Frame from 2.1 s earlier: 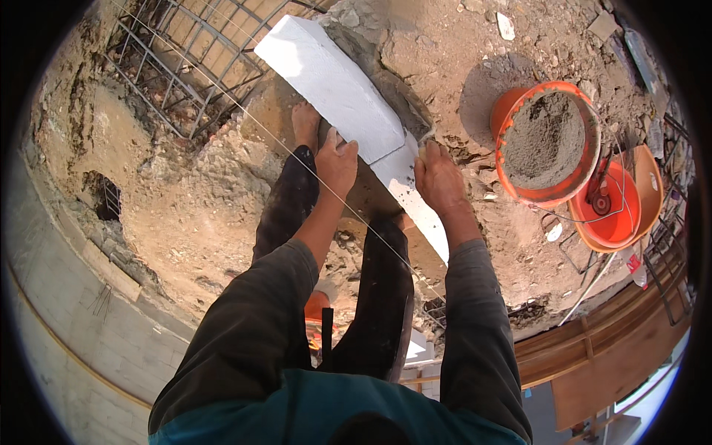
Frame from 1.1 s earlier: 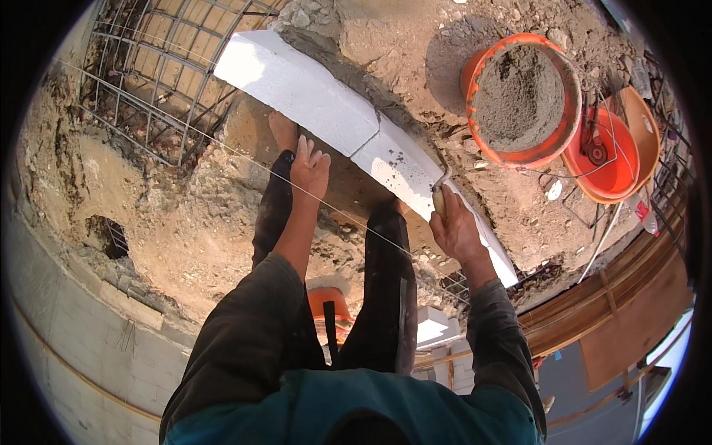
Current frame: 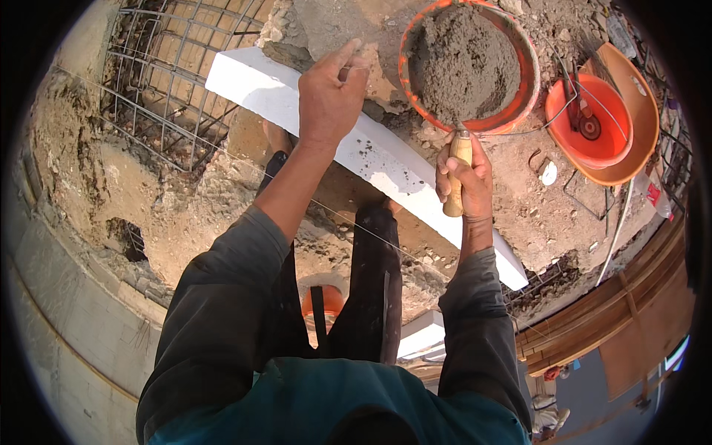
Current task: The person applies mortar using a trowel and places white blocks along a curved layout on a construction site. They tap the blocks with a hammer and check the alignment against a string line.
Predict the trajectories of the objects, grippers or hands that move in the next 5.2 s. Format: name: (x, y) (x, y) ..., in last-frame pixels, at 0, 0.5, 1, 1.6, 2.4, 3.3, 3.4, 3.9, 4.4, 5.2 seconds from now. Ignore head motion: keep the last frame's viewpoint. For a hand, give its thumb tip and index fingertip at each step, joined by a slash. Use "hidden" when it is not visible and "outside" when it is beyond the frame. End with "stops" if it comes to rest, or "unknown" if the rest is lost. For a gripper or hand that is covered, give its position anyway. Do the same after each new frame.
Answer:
steel trowel with a wooden handle: (459, 120) (440, 166) (384, 115) (433, 159) (512, 82) (498, 188) (492, 212) (428, 151) (462, 183) (500, 213)
large orange mortar bucket with a wire handle: (468, 66) (468, 66) (468, 66) (468, 66) (471, 66) (470, 94) stops
left hand: (359, 66)/(356, 45) (357, 164)/(322, 144) (362, 163)/(328, 143) (356, 159)/(324, 137) (423, 91)/(409, 72) (289, 190)/(280, 173) (307, 216)/(302, 205) (395, 193)/(382, 167) (395, 195)/(383, 167) (354, 205)/(345, 189)
right hand: (451, 160)/(447, 138) (441, 207)/(443, 186) (399, 149)/(396, 125) (441, 192)/(442, 174) (510, 118)/(514, 109) (495, 232)/(490, 199) (490, 251)/(489, 221) (438, 184)/(436, 161) (472, 212)/(469, 192) (492, 252)/(499, 229)

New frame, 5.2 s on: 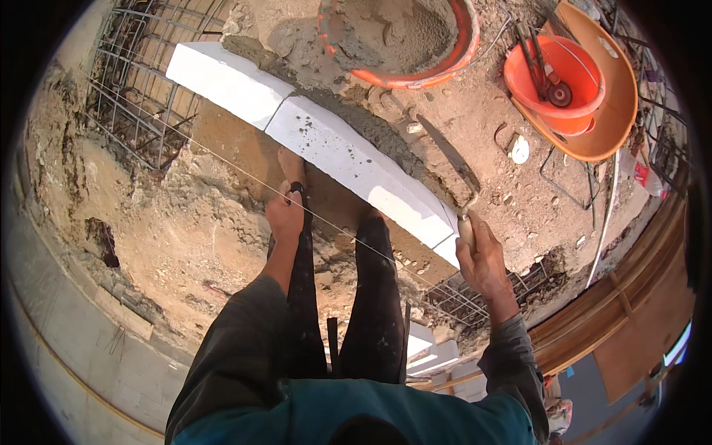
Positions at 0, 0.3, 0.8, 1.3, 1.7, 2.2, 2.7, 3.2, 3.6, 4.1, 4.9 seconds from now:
steel trowel with a wooden handle: (467, 184) outside (433, 42) (405, 49) (474, 119) (462, 208) (431, 170) (464, 208) (470, 218) (445, 198) outside
large orange mortar bucket with a wire handle: (398, 31) (398, 31) (413, 12) (427, 22) (388, 26) (407, 85) (407, 85) (407, 85) (407, 85) (407, 85) (400, 12)
left hand: (302, 186)/(293, 169) (261, 136)/(260, 118) (352, 29)/(353, 12) (378, 37)/(380, 16) (303, 27)/(294, 13) (353, 223)/(347, 209) (391, 216)/(388, 185) (389, 214)/(384, 182) (389, 217)/(383, 183) (382, 220)/(384, 187) (339, 19)/(318, 4)
right hand: (461, 233)/(468, 203) (486, 38)/(485, 23) (430, 82)/(434, 72) (402, 64)/(394, 56) (476, 162)/(461, 126) (463, 242)/(464, 223) (445, 200)/(440, 180) (473, 234)/(470, 216) (473, 248)/(473, 230) (444, 228)/(447, 210) (447, 24)/(446, 23)

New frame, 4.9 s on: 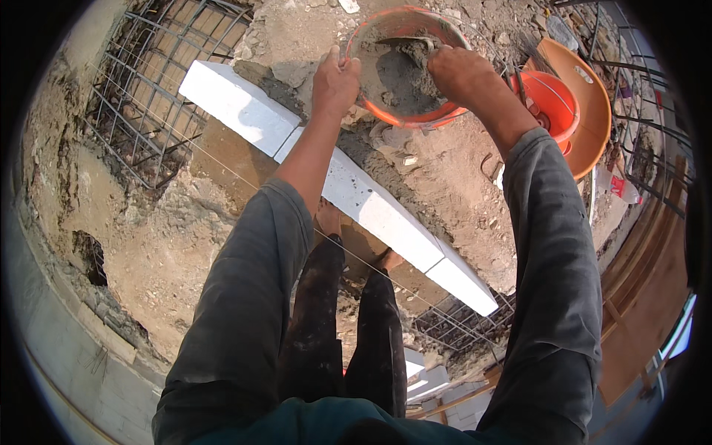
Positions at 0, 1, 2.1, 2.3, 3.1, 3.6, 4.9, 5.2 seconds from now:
steel trowel with a wooden handle: (421, 44) (409, 123) (470, 265) (464, 260) (483, 280) (475, 316) (504, 255) (508, 247)
large orange mortar bucket with a wire handle: (407, 67) (432, 87) (364, 52) (364, 52) (364, 52) (406, 95) (519, 244) (518, 242)
left hand: (354, 67)/(335, 51) (393, 84)/(390, 63) (356, 280)/(346, 264) (379, 276)/(373, 262) (331, 118)/(312, 124) (350, 124)/(350, 118) (510, 229)/(519, 222) (514, 224)/(517, 225)
right hand: (444, 78)/(442, 76) (401, 135)/(400, 133) (469, 291)/(473, 275) (466, 286)/(468, 272) (469, 314)/(478, 300) (446, 348)/(461, 336) (495, 265)/(492, 258) (499, 260)/(498, 245)

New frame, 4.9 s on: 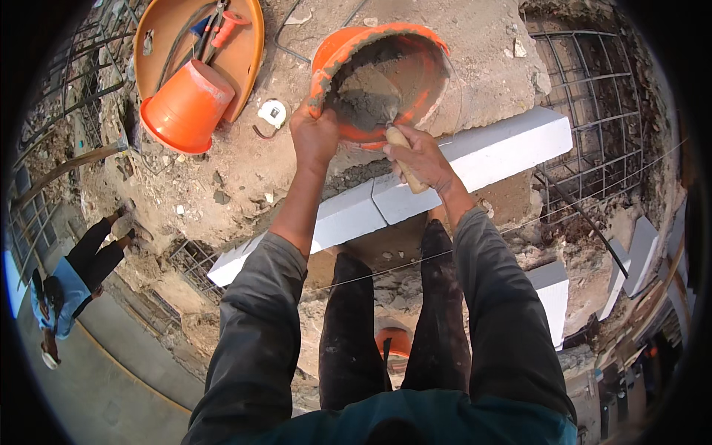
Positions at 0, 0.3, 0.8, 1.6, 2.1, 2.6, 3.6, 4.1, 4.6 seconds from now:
steel trowel with a wooden handle: (388, 120) (362, 120) (476, 179) (466, 160) (396, 106) (369, 123) (443, 125) (348, 119) (235, 209)
large orange mortar bucket with a wire handle: (379, 85) (379, 83) (352, 60) (368, 63) (381, 73) (365, 63) (376, 64) (325, 96) (210, 167)
left hand: (330, 116)/(331, 90) (324, 107)/(333, 97) (304, 90)/(307, 81) (318, 90)/(323, 90) (328, 95)/(335, 85) (315, 91)/(321, 83) (319, 97)/(324, 87) (256, 154)/(265, 139) (179, 234)/(165, 198)
right hand: (386, 149)/(386, 143) (357, 156)/(355, 137) (442, 200)/(454, 183) (413, 184)/(440, 172) (392, 139)/(395, 131) (380, 169)/(366, 140) (429, 188)/(451, 156) (393, 199)/(380, 157) (300, 293)/(290, 246)

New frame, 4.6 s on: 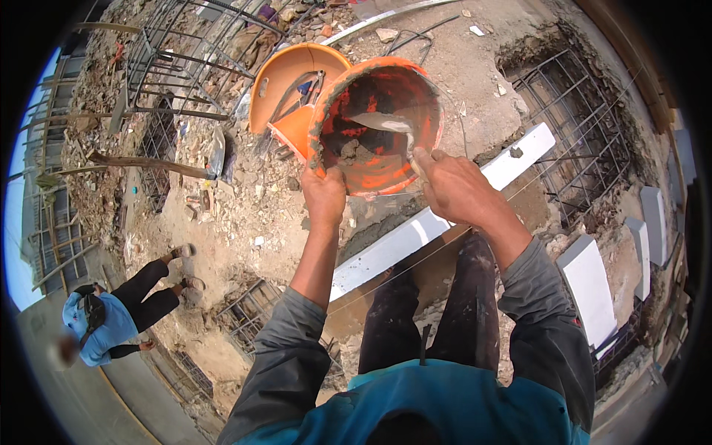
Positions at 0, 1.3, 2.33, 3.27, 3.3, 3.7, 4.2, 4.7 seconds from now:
steel trowel with a wooden handle: (403, 130) (447, 197) (504, 160) (462, 183) (462, 184) (483, 178) (506, 331) (513, 332)
large orange mortar bucket with a wire handle: (376, 127) (434, 154) (371, 160) (395, 95) (395, 94) (376, 91) (389, 93) (389, 93)
left hand: (336, 172)/(333, 148) (391, 188)/(393, 173) (331, 214)/(326, 205) (361, 123)/(355, 117) (362, 119)/(357, 114) (352, 110)/(352, 111) (359, 178)/(349, 151) (407, 199)/(412, 179)
right hand: (432, 179)/(424, 155) (470, 240)/(446, 224) (483, 163)/(484, 165) (440, 182)/(441, 186) (439, 182)/(442, 187) (468, 209)/(467, 199) (492, 334)/(491, 335) (496, 340)/(497, 342)

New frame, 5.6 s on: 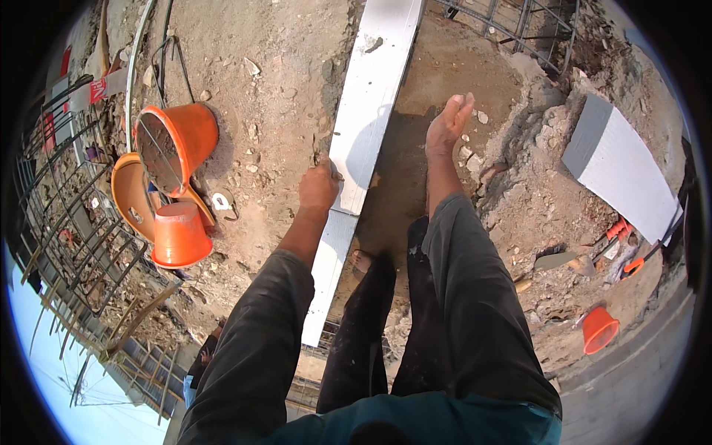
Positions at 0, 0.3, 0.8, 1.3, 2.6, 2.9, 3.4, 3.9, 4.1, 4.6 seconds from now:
left hand: (334, 175)/(327, 161) (337, 177)/(329, 164) (327, 169)/(320, 162) (319, 200)/(305, 177) (315, 269)/(306, 255) (272, 245)/(261, 233) (232, 256)/(220, 246) (277, 295)/(271, 278) (265, 301)/(257, 285) (241, 335)/(229, 324)
right hand: (458, 94)/(472, 94) (397, 77)/(419, 78) (445, 169)/(466, 158) (526, 279)/(536, 277) (360, 217)/(366, 201) (359, 219)/(377, 194) (387, 240)/(403, 218) (461, 356)/(468, 351) (471, 370)/(472, 369) (491, 329)/(489, 325)

